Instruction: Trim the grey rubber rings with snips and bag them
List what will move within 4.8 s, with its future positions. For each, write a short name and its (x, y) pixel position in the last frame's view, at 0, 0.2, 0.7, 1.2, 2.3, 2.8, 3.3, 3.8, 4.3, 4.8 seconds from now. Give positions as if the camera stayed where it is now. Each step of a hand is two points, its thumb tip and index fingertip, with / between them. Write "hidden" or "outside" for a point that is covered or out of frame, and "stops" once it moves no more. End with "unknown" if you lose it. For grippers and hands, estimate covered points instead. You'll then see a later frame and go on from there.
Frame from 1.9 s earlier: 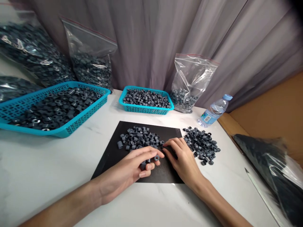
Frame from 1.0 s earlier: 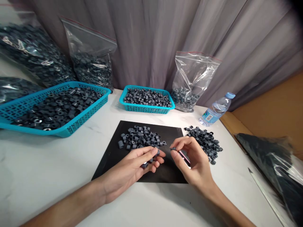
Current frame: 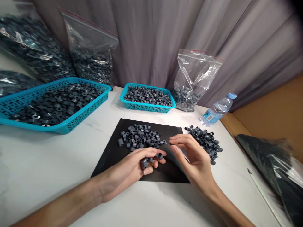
left hand: (159, 152)/(167, 155) (156, 144)/(166, 154) (160, 144)/(166, 158) (167, 163)/(162, 172) (159, 146)/(161, 156) (157, 146)/(161, 153) (158, 146)/(161, 155) (159, 146)/(161, 156) (159, 146)/(162, 159) (161, 148)/(163, 160)
right hand: (175, 149)/(171, 146) (173, 152)/(169, 149) (166, 157)/(161, 150) (166, 154)/(164, 149) (166, 158)/(163, 155) (168, 156)/(165, 154) (165, 159)/(164, 156) (164, 157)/(163, 152) (165, 155)/(161, 154) (167, 159)/(163, 157)

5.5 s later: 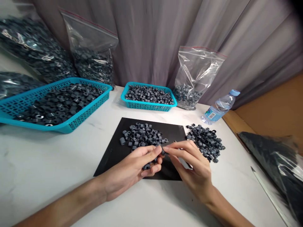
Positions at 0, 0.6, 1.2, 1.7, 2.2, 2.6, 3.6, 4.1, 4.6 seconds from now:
pink-handled metal snips: (185, 159) (186, 160) (186, 160) (187, 159) (184, 151) (184, 152) (182, 153) (179, 147) (183, 155)
handful of grey rubber rings: (149, 165) (150, 165) (150, 165) (148, 160) (149, 158) (150, 159) (148, 162) stops
grey rubber ring: (166, 140) (166, 140) (166, 140) (166, 140) (166, 140) (165, 143) (168, 146) hidden hidden
left hand: (163, 146)/(165, 159) (164, 147)/(167, 159) (164, 152)/(168, 156) (159, 147)/(166, 152) (158, 145)/(161, 154) (159, 144)/(163, 156) (160, 148)/(160, 161) (158, 150)/(160, 159) (160, 146)/(161, 158)
right hand: (174, 155)/(164, 151) (172, 155)/(163, 149) (168, 156)/(162, 150) (172, 153)/(163, 148) (173, 145)/(167, 134) (167, 147)/(163, 142) (171, 149)/(168, 146) (163, 166)/(152, 156) (169, 159)/(163, 151)

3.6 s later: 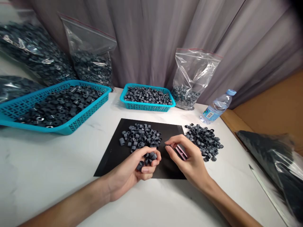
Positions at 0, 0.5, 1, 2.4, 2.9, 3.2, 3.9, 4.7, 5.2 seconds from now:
pink-handled metal snips: (180, 152) (177, 146) (180, 154) hidden hidden hidden (180, 151) (179, 152) (181, 154)
grey rubber ring: hidden hidden hidden hidden (160, 142) (160, 142) (166, 143) (164, 149) (161, 151)
left hand: (158, 148)/(159, 160) (157, 150)/(159, 158) (158, 146)/(159, 158) (157, 151)/(160, 159) (156, 148)/(159, 156) (156, 149)/(158, 157) (156, 148)/(161, 156) (158, 148)/(163, 156) (159, 146)/(161, 157)
right hand: (169, 148)/(167, 146) (161, 165)/(150, 155) (167, 157)/(161, 150) (165, 147)/(159, 141) (168, 148)/(160, 144) (166, 150)/(157, 146) (168, 147)/(168, 148) (167, 155)/(167, 150) (169, 157)/(164, 157)

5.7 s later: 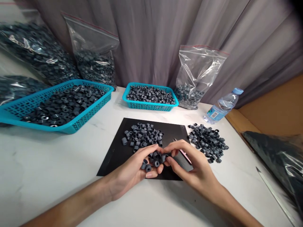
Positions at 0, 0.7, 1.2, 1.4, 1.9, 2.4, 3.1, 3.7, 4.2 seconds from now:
pink-handled metal snips: (184, 154) (185, 154) (184, 153) (184, 153) (185, 154) (188, 157) (185, 154) (181, 146) (186, 155)
handful of grey rubber rings: (152, 161) (156, 164) (154, 165) (153, 164) (152, 162) (148, 161) (152, 164) (156, 167) (155, 165)
left hand: (160, 144)/(165, 158) (165, 147)/(170, 158) (165, 148)/(165, 164) (164, 149)/(161, 165) (163, 151)/(156, 165) (161, 152)/(151, 164) (164, 151)/(158, 167) (166, 148)/(164, 169) (166, 145)/(170, 164)
right hand: (171, 159)/(166, 153) (172, 158)/(167, 148) (172, 154)/(167, 149) (172, 154)/(167, 155) (171, 155)/(169, 157) (179, 159)/(174, 163) (171, 158)/(166, 153) (170, 162)/(164, 157) (173, 156)/(169, 150)

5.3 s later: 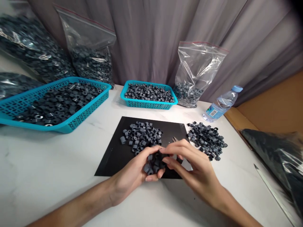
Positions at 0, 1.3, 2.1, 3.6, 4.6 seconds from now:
pink-handled metal snips: (179, 145) (178, 144) (178, 145) (183, 151) (186, 154)
right hand: (169, 161)/(161, 155) (168, 157)/(162, 162) (164, 162)/(161, 155) (174, 152)/(171, 144) (170, 152)/(163, 148)

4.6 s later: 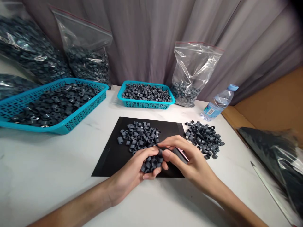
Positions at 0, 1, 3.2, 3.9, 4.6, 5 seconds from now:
pink-handled metal snips: (182, 153) (187, 148) hidden hidden (182, 156) (184, 155)
left hand: (160, 150)/(167, 158) (159, 143)/(162, 157) (204, 51)/(192, 53) (138, 127)/(138, 128) (148, 141)/(150, 125) (151, 142)/(153, 125)
right hand: (166, 152)/(159, 148) (175, 139)/(168, 138) (157, 142)/(158, 142) (170, 144)/(162, 141) (154, 135)/(151, 133) (156, 132)/(154, 132)

